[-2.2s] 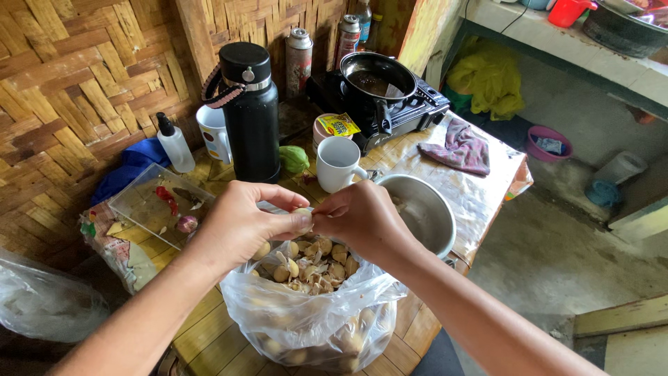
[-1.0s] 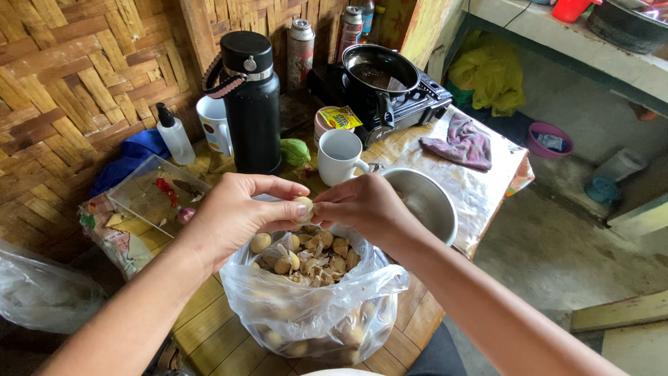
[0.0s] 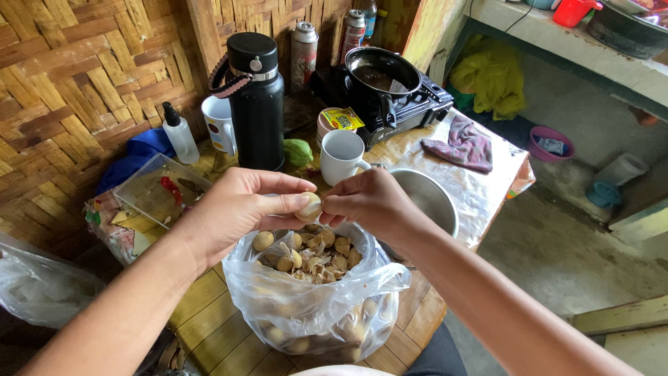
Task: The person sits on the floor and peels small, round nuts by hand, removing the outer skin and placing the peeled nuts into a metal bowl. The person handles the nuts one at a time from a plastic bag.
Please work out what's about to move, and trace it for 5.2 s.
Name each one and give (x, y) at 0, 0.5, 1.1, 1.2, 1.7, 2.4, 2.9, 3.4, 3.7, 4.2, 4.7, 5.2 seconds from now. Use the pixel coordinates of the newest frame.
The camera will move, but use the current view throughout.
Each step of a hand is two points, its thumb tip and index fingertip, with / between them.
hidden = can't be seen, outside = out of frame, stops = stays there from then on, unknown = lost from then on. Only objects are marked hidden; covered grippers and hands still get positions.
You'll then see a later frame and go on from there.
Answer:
small round pale nut: (309, 207) (309, 201) (309, 197) (313, 196) (310, 198) (309, 193) (310, 187) (312, 179) (299, 169) (291, 172) (301, 176) (304, 180)
left hand: (305, 198)/(315, 192) (302, 192)/(313, 186) (297, 184)/(314, 180) (298, 185)/(316, 179) (297, 188)/(315, 182) (297, 183)/(316, 178) (291, 175)/(312, 171) (291, 170)/(308, 162) (276, 164)/(289, 155) (274, 166)/(283, 160) (299, 192)/(298, 154) (306, 189)/(304, 158)
right hand: (325, 203)/(322, 210) (327, 199)/(324, 205) (328, 191)/(326, 198) (328, 192)/(327, 199) (330, 195)/(326, 199) (328, 191)/(326, 198) (329, 184)/(326, 192) (338, 173)/(327, 183) (344, 186)/(341, 193) (324, 194)/(323, 189) (323, 178)/(320, 172) (325, 181)/(326, 174)

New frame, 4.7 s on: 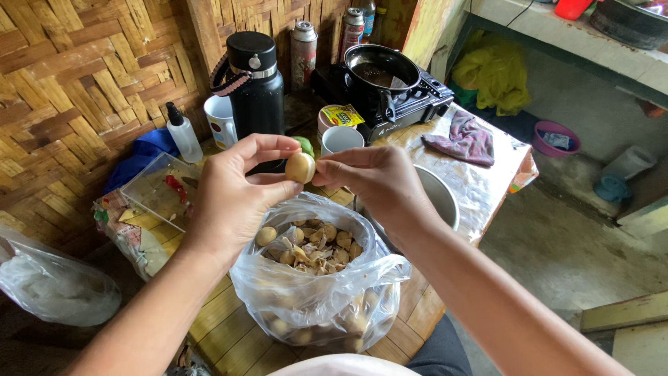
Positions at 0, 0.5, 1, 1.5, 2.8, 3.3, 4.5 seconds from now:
left hand: (300, 184)/(298, 147) (306, 181)/(304, 152) (312, 186)/(305, 162) (313, 183)/(306, 160) (298, 169)/(302, 159) (293, 166)/(299, 152) (290, 160)/(299, 151)
right hand: (322, 170)/(320, 165) (325, 173)/(326, 167) (321, 176)/(322, 164) (328, 171)/(328, 164) (335, 165)/(334, 163) (356, 154)/(346, 161) (327, 162)/(324, 151)

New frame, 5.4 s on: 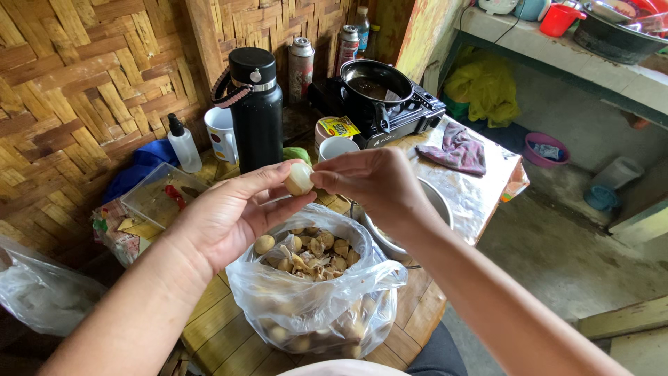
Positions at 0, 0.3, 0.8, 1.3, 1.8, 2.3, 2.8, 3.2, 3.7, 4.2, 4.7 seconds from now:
small round pale nut: (300, 179) (302, 181) (306, 184) (309, 180) (305, 184) (314, 179) (312, 179) (320, 188) (295, 160) (286, 168) (304, 179)
left hand: (280, 166)/(298, 166) (285, 173)/(301, 164) (287, 176)/(306, 167) (288, 170)/(308, 163) (308, 197)/(307, 170) (310, 191)/(311, 166) (303, 187)/(307, 165) (311, 182)/(311, 186) (274, 164)/(295, 163) (267, 158)/(299, 166) (287, 166)/(304, 178)
right hand: (320, 181)/(319, 172) (320, 182)/(321, 174) (328, 179)/(326, 174) (335, 172)/(330, 177) (326, 183)/(323, 173) (339, 165)/(332, 170) (332, 171)/(327, 173) (332, 171)/(333, 165) (340, 184)/(339, 180) (325, 199)/(326, 194) (327, 176)/(328, 168)

